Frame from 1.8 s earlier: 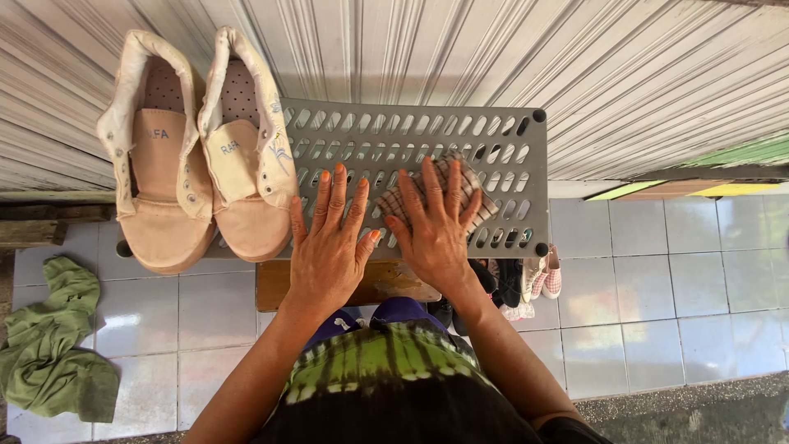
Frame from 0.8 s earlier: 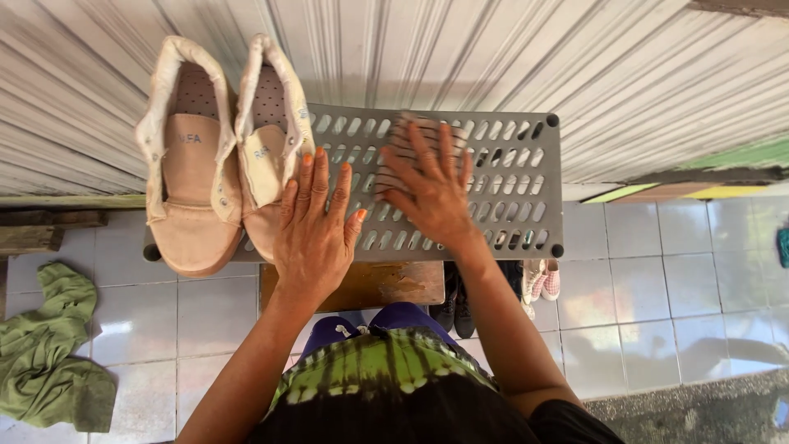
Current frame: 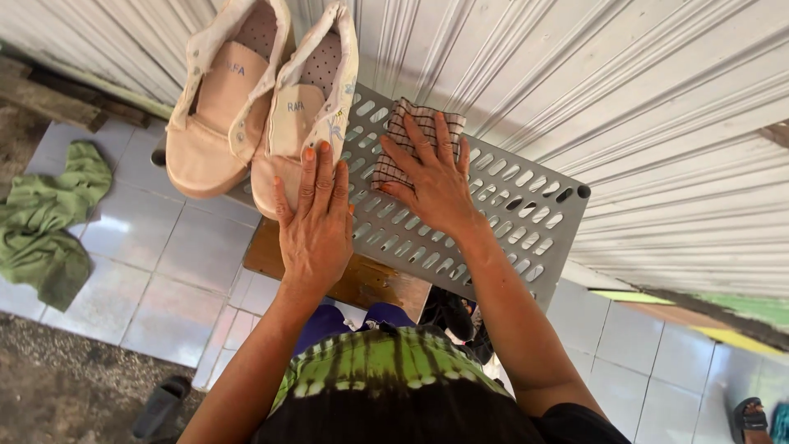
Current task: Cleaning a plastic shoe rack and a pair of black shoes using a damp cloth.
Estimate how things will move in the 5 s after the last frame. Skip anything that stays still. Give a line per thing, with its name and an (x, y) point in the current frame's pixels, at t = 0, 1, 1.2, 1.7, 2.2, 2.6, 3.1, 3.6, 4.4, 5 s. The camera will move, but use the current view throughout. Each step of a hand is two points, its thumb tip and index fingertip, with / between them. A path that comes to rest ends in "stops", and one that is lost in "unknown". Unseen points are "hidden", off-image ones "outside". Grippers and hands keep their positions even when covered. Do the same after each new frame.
checkered cloth: (419, 146) (479, 207) (404, 229) (377, 219) (475, 232) (532, 188) (493, 231) (380, 145) (453, 248) (400, 270)
left hand: (346, 202)/(342, 162) (366, 281)/(339, 248) (348, 295)/(318, 261) (316, 331)/(284, 303) (366, 304)/(340, 268) (398, 288)/(378, 251) (390, 282)/(371, 246) (381, 293)/(367, 259) (356, 306)/(336, 272) (224, 370)/(192, 339)
right hand: (383, 186)/(383, 141) (453, 250)/(444, 208) (388, 278)/(369, 237) (376, 264)/(341, 237) (461, 278)/(443, 243) (503, 230)/(500, 190) (464, 273)/(453, 242) (355, 200)/(340, 144) (422, 293)/(416, 250) (392, 290)/(361, 284)

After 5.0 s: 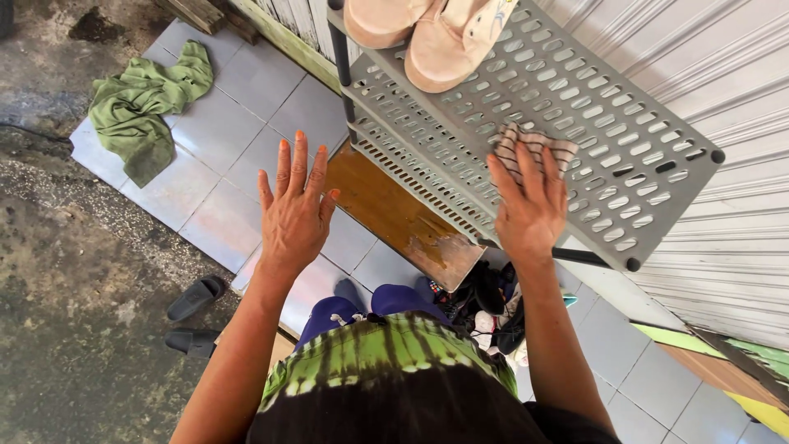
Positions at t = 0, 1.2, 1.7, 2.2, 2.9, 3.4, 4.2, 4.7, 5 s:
checkered cloth: (533, 160) (393, 118) (449, 167) (378, 81) (419, 108) (376, 34) (379, 79) (424, 75) (425, 75)
left hand: (336, 191)/(325, 149) (331, 120)/(324, 83) (328, 54)/(315, 11) (329, 63)/(317, 14) (327, 54)/(317, 21) (324, 60)/(314, 36) (355, 103)/(351, 73) (355, 105)/(351, 78) (363, 105)/(354, 75)
right hand: (509, 185)/(492, 160) (402, 150)/(387, 105) (449, 185)/(452, 146) (358, 105)/(367, 69) (395, 125)/(404, 95) (372, 45)/(374, 13) (377, 82)/(373, 64) (395, 75)/(405, 49) (399, 79)/(404, 56)

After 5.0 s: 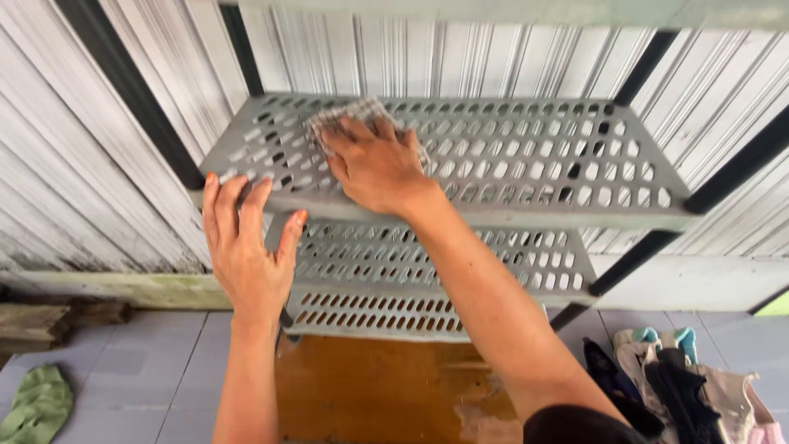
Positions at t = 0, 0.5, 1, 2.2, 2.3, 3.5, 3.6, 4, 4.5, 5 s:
checkered cloth: (364, 136) (377, 130) (557, 134) (555, 187) (479, 184) (284, 211) (300, 210) (335, 204) (309, 198) (311, 183)
left hand: (306, 214)/(267, 185) (345, 199)/(329, 176) (338, 191)/(333, 172) (291, 222)/(276, 182) (273, 235)/(265, 197) (243, 248)/(217, 232) (240, 247)/(221, 238) (232, 247)/(215, 239) (230, 246)/(212, 238) (226, 243)/(208, 235)
right hand: (335, 158)/(323, 136) (347, 151)/(340, 129) (525, 152)/(528, 127) (490, 227)/(511, 193) (445, 221)/(438, 193) (281, 247)/(258, 229) (300, 247)/(277, 230) (323, 235)/(306, 211) (311, 227)/(292, 207) (297, 200)/(283, 178)

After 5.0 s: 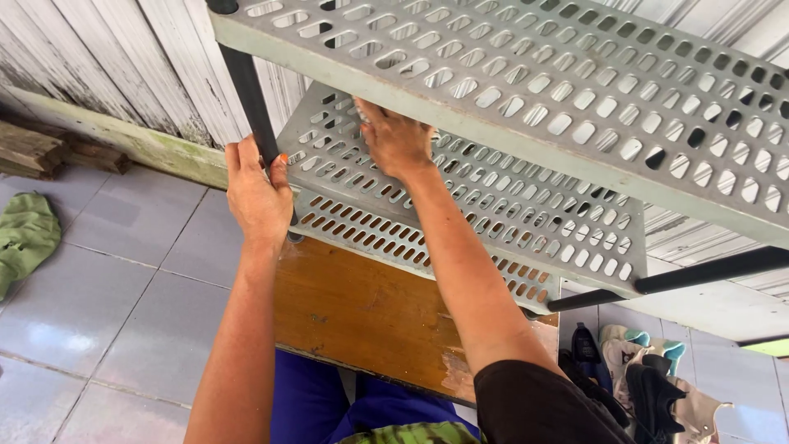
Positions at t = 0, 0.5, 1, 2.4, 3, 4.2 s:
checkered cloth: (385, 113) (382, 138) (379, 166) (615, 203) (597, 244) (538, 243)
left hand: (280, 158)/(263, 144) (280, 155)/(260, 139) (277, 154)/(260, 140) (446, 231)/(444, 191) (443, 231)/(438, 193) (336, 195)/(333, 167)
right hand: (364, 129)/(354, 98) (517, 187)/(518, 152) (352, 200)/(344, 166) (559, 192)/(561, 184) (573, 264)/(578, 246) (509, 255)/(515, 232)

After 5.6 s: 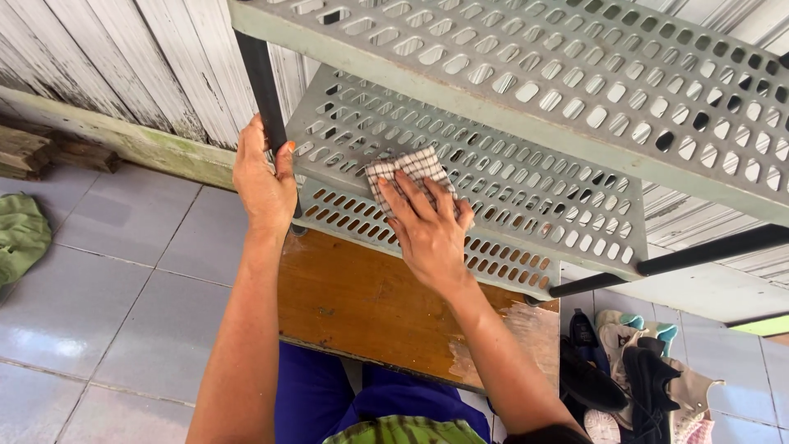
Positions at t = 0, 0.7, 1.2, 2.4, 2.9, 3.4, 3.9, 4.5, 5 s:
checkered cloth: (411, 183) (379, 118) (501, 159) (600, 222) (482, 173) (380, 122) (497, 173) (526, 167) (377, 125)
left hand: (287, 143)/(268, 117) (277, 146)/(256, 121) (283, 143)/(261, 118) (486, 219)/(476, 193) (547, 215)/(534, 184) (440, 151)/(413, 115) (533, 206)/(523, 176) (553, 195)/(554, 173) (407, 142)/(400, 118)
right hand: (394, 216)/(384, 182) (362, 122)/(360, 90) (476, 156)/(483, 128) (560, 234)/(573, 209) (580, 213)/(591, 191) (572, 220)/(577, 195) stops

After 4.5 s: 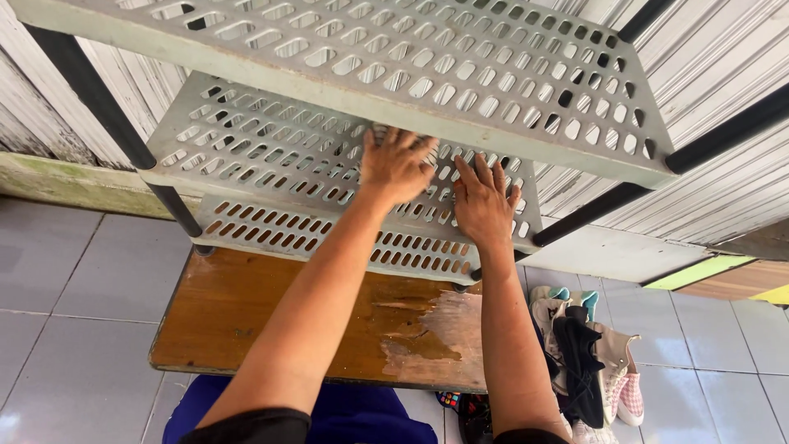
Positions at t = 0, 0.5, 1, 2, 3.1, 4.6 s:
checkered cloth: (401, 143) (230, 118) (358, 188) (357, 192) (467, 164) (334, 196)
left hand: (428, 167)/(431, 145) (266, 131)/(261, 107) (394, 224)/(395, 189) (392, 215)/(390, 186) (479, 160)/(471, 161) (347, 219)/(369, 189)
right hand: (457, 182)/(456, 160) (455, 186)/(454, 162) (450, 185)/(450, 159) (450, 184)/(447, 157) (490, 219)/(505, 182) (497, 206)/(491, 174)

